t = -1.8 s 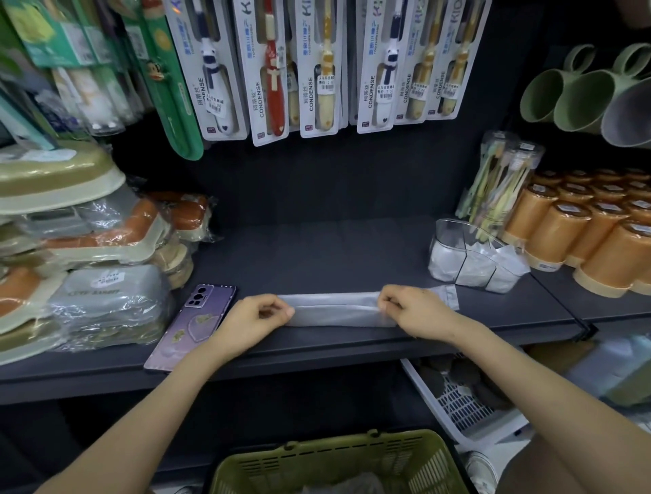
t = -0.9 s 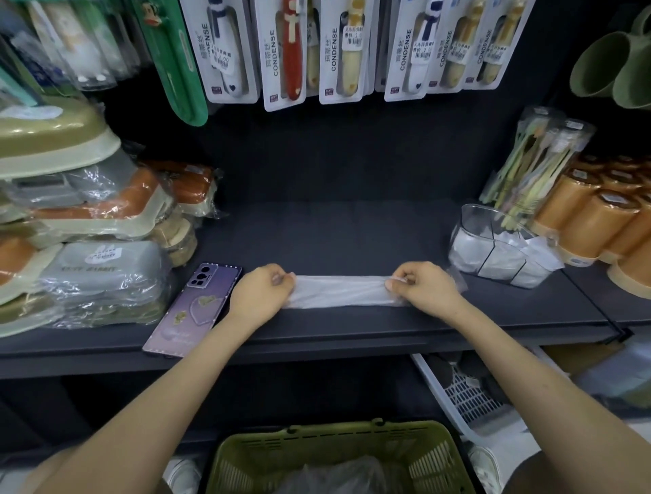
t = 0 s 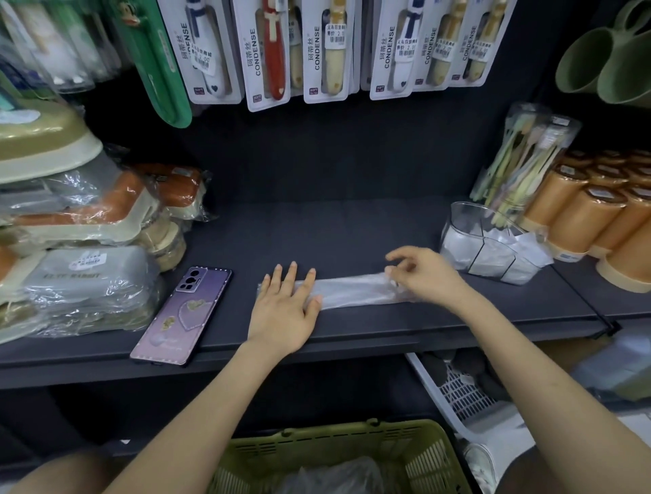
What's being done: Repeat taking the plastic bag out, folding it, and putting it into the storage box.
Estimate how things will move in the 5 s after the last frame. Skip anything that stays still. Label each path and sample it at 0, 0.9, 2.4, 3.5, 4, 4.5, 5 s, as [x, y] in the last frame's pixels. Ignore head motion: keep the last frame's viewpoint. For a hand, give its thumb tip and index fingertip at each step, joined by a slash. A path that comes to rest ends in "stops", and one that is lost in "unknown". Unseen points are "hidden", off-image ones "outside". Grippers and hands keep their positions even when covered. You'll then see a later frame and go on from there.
translucent plastic bag: [351, 290] [365, 290] [369, 309] [336, 297] [352, 305] [360, 311] [366, 296]
left hand: [318, 292]/[311, 263] [322, 296]/[315, 264] [365, 310]/[371, 303] [323, 261]/[307, 254] [324, 273]/[307, 264] [354, 287]/[356, 275] [357, 292]/[350, 267]
right hand: [386, 266]/[383, 263] [335, 299]/[332, 274] [407, 281]/[400, 297] [360, 300]/[363, 306] [373, 305]/[381, 309] [378, 308]/[383, 309] [379, 292]/[376, 280]

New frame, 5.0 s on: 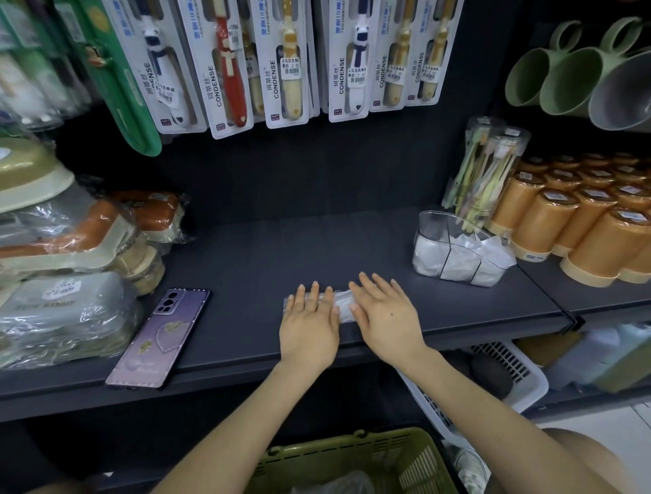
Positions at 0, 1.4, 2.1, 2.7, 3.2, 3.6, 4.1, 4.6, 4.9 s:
translucent plastic bag: [343, 307] [336, 301] [337, 305] [340, 296] [353, 314] [397, 297] [434, 264] [451, 220] [439, 233]
left hand: [333, 303]/[326, 280] [326, 313]/[318, 267] [346, 303]/[346, 283] [334, 296]/[336, 286] [355, 317]/[352, 298] [394, 267]/[397, 269] [431, 287]/[426, 253] [439, 265]/[420, 212] [434, 270]/[432, 216]
right hand: [352, 302]/[352, 290] [372, 294]/[373, 294] [355, 277]/[351, 275] [349, 298]/[341, 287] [370, 299]/[355, 275] [406, 274]/[409, 279] [443, 266]/[444, 263] [461, 217]/[464, 218] [443, 229]/[453, 233]

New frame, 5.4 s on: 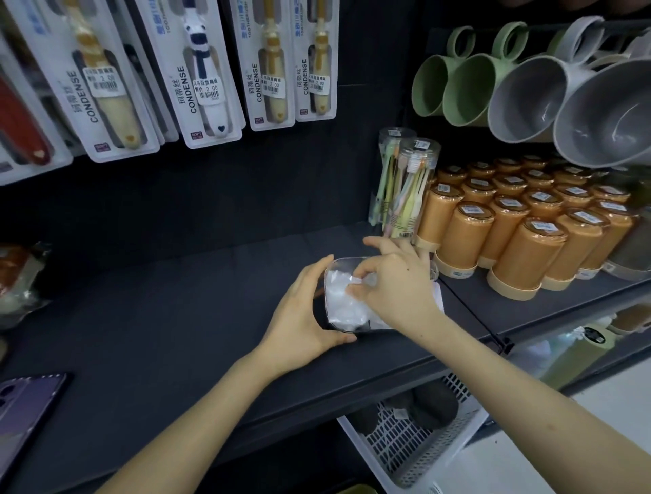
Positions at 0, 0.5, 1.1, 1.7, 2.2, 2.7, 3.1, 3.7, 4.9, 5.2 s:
translucent plastic bag: [345, 295] [340, 314] [332, 322] [326, 320] [327, 299] [324, 291] [324, 291] hidden hidden hidden
clear divided storage box: [378, 297] [377, 311] [365, 319] [362, 319] [361, 300] [357, 290] stops
left hand: [357, 339]/[338, 259] [355, 358]/[337, 277] [349, 365]/[328, 285] [347, 364]/[326, 283] [330, 320]/[309, 256] [252, 373]/[236, 324] [116, 488]/[128, 437] [120, 467]/[130, 434] [43, 398]/[72, 406] [42, 349]/[74, 362]
right hand: [349, 276]/[347, 268] [346, 286]/[344, 286] [335, 343]/[346, 320] [316, 321]/[332, 289] [382, 344]/[396, 326] outside/[342, 481] outside outside [237, 333]/[250, 310] [161, 373]/[206, 323]

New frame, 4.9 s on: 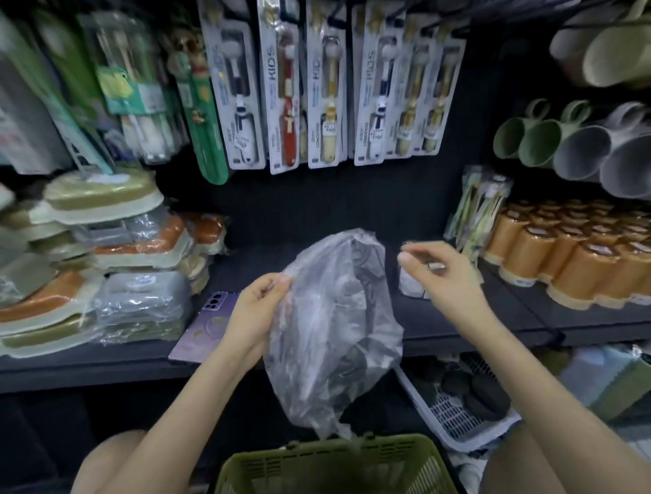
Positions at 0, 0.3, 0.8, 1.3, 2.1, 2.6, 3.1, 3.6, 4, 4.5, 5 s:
translucent plastic bag: [334, 326] [321, 302] [302, 286] [333, 292] [356, 310] [332, 321] [341, 329] [340, 294] [312, 272] [295, 280] [314, 283]
left hand: [290, 276]/[300, 284] [288, 255]/[300, 264] [241, 280]/[244, 270] [312, 268]/[311, 260] [313, 296]/[318, 302] [273, 274]/[267, 249] [286, 268]/[291, 276] [265, 264]/[269, 281] [248, 283]/[255, 285] [237, 299]/[243, 296] [229, 299]/[235, 296]
right hand: [399, 253]/[397, 249] [336, 282]/[350, 268] [381, 275]/[383, 278] [310, 299]/[322, 252] [402, 261]/[401, 239] [387, 270]/[381, 267] [391, 246]/[393, 272] [368, 193]/[371, 194] [324, 332]/[342, 294] [356, 307]/[363, 294] [393, 305]/[398, 296]

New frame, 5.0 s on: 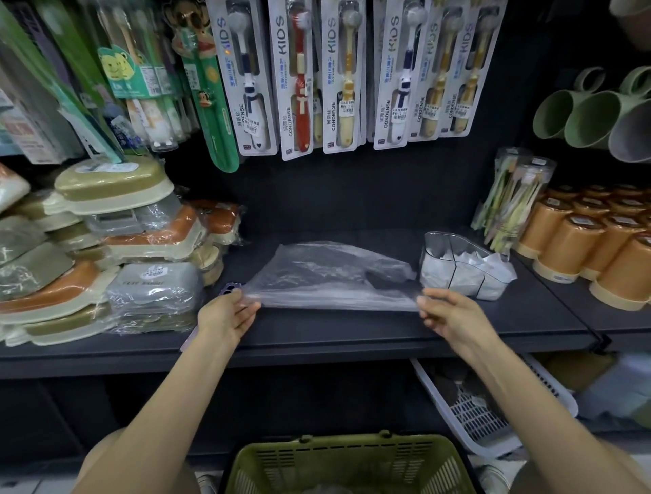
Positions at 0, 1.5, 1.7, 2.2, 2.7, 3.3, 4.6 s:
translucent plastic bag: [328, 278] [338, 308] [336, 307] [331, 308] [335, 313] [330, 309] [347, 313]
left hand: [241, 292]/[247, 289] [277, 252]/[273, 270] [281, 252]/[280, 261] [276, 244]/[279, 248] [296, 255]/[291, 250] [302, 262]/[296, 249] [280, 305]/[287, 320]
right hand: [414, 303]/[420, 293] [392, 258]/[397, 245] [388, 265]/[391, 264] [408, 265]/[406, 256] [361, 251]/[361, 244] [361, 266]/[365, 252] [371, 300]/[381, 303]

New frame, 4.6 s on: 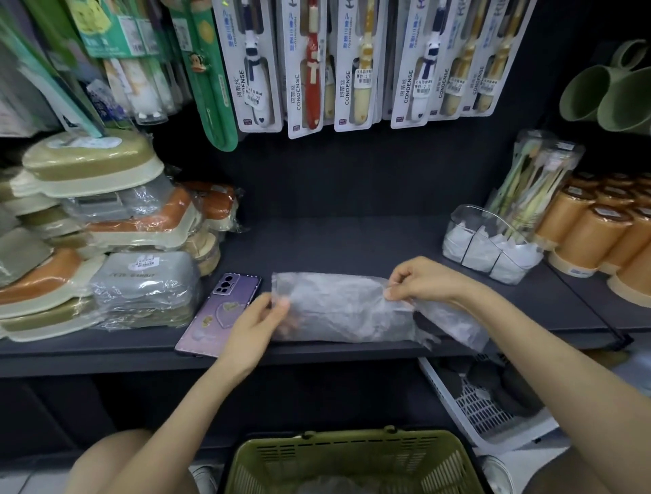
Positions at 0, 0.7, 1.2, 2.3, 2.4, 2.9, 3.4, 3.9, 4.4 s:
translucent plastic bag: [356, 309] [354, 311] [354, 309] [364, 308] [362, 304] [354, 296] [349, 294] [358, 295] [365, 298]
left hand: [284, 299]/[291, 316] [336, 302]/[324, 287] [336, 315]/[319, 275] [334, 305]/[318, 270] [331, 312]/[321, 302] [308, 282]/[304, 302] [288, 264]/[280, 259] [330, 294]/[325, 271] [334, 297]/[328, 271]
right hand: [383, 295]/[393, 299] [377, 299]/[392, 302] [348, 296]/[348, 281] [390, 325]/[391, 332] [390, 315]/[392, 322] [372, 291]/[383, 297] [375, 285]/[379, 294] [379, 285]/[382, 292] [395, 301]/[388, 277]

